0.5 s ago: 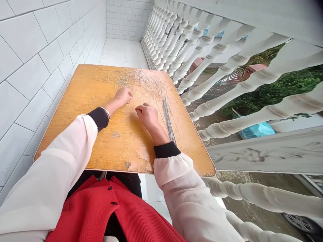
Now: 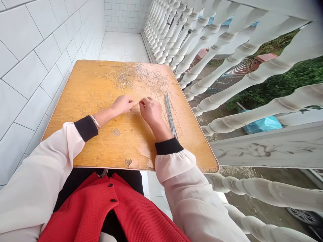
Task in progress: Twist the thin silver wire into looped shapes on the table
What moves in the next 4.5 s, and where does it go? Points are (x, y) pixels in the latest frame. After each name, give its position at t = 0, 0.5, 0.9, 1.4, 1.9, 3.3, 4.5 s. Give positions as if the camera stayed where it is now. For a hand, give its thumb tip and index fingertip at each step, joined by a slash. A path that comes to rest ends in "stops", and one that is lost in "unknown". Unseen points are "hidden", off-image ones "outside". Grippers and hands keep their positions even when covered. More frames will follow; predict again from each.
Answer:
thin silver wire: (138, 104) (141, 108) (140, 108) (141, 108) (142, 107) (123, 103) hidden
left hand: (137, 103)/(133, 108) (141, 116)/(143, 117) (138, 116)/(141, 117) (137, 116)/(141, 115) (140, 115)/(144, 113) (116, 106)/(119, 105) (121, 114)/(120, 112)

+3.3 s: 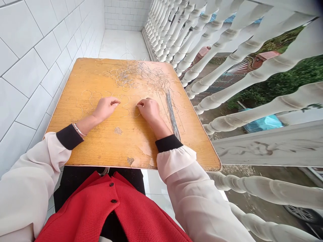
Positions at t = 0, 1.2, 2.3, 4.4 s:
left hand: (117, 104)/(121, 104) (122, 113)/(121, 110) (111, 108)/(112, 108) (110, 87)/(111, 84)
right hand: (140, 106)/(137, 106) (138, 104)/(134, 106) (151, 91)/(147, 94) (143, 73)/(143, 71)

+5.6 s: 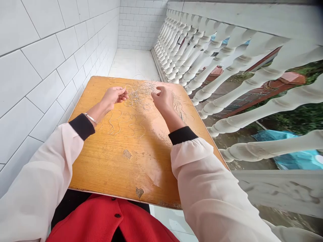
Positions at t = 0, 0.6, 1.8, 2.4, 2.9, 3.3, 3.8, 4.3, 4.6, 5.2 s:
thin silver wire: (131, 89) (123, 141) (129, 138) (127, 138) (119, 137) (120, 140) (121, 144) (115, 139) (117, 140) (113, 146)
left hand: (125, 89)/(126, 94) (121, 139)/(120, 145) (125, 133)/(125, 137) (117, 123)/(118, 128) (115, 117)/(114, 122) (123, 119)/(121, 123) (125, 135)/(126, 137) (121, 134)/(121, 135) (121, 136)/(123, 134) (110, 111)/(124, 132)
right hand: (148, 93)/(150, 91) (126, 146)/(123, 145) (141, 136)/(131, 141) (136, 143)/(138, 141) (132, 153)/(131, 151) (122, 157)/(122, 153) (122, 155)/(121, 150) (123, 154)/(126, 151) (122, 155)/(124, 151) (119, 161)/(121, 156)

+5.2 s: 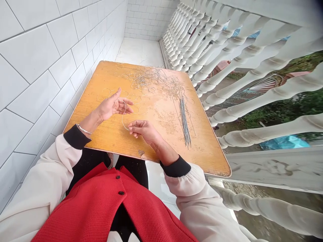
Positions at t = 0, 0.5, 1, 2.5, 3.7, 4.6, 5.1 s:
thin silver wire: (123, 117) (122, 118) (126, 115) (129, 123) (131, 124) (120, 111) (128, 112)
left hand: (123, 83)/(132, 105) (122, 80)/(127, 103) (126, 100)/(124, 104) (132, 109)/(131, 112) (133, 115)/(133, 117) (125, 107)/(124, 109) (126, 109)/(125, 111)
right hand: (128, 129)/(128, 128) (125, 130)/(127, 129) (128, 125)/(130, 125) (140, 109)/(136, 110) (138, 109)/(137, 111) (128, 123)/(127, 126) (137, 115)/(136, 118)

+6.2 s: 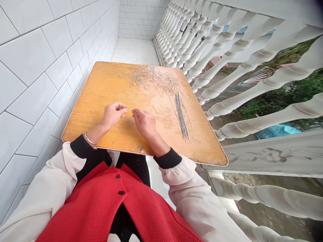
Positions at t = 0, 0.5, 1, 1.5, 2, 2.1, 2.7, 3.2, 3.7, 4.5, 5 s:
left hand: (127, 109)/(126, 109) (119, 102)/(119, 101) (123, 107)/(124, 106) (122, 110)/(123, 109) (124, 111)/(125, 110) (124, 109)/(125, 109) (120, 107)/(120, 107) (119, 106)/(119, 106) (121, 110)/(121, 110) (121, 103)/(122, 103) (121, 105)/(122, 104)
right hand: (133, 111)/(131, 114) (138, 112)/(134, 113) (132, 110)/(130, 107) (133, 113)/(128, 114) (131, 112)/(127, 113) (133, 111)/(127, 111) (134, 113)/(130, 113) (138, 112)/(134, 112) (128, 113)/(123, 112) (132, 111)/(131, 112) (129, 112)/(129, 110)

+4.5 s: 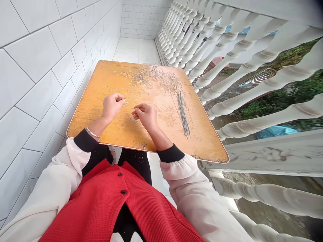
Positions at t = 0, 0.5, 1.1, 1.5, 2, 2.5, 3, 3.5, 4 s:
thin silver wire: (130, 105) (129, 103) (129, 107) (129, 106) (130, 106) (131, 104) (127, 98) (127, 107) (133, 104)
left hand: (125, 101)/(125, 101) (124, 103)/(125, 102) (126, 107)/(126, 107) (125, 107)/(124, 109) (126, 105)/(125, 108) (128, 102)/(127, 104) (128, 103)/(127, 104) (128, 101)/(128, 103) (131, 103)/(131, 107)
right hand: (135, 109)/(134, 110) (132, 110)/(132, 109) (135, 109)/(132, 111) (134, 108)/(131, 111) (132, 107)/(132, 109) (135, 108)/(132, 109) (132, 109)/(133, 111) (124, 114)/(129, 113) (135, 97)/(132, 103)

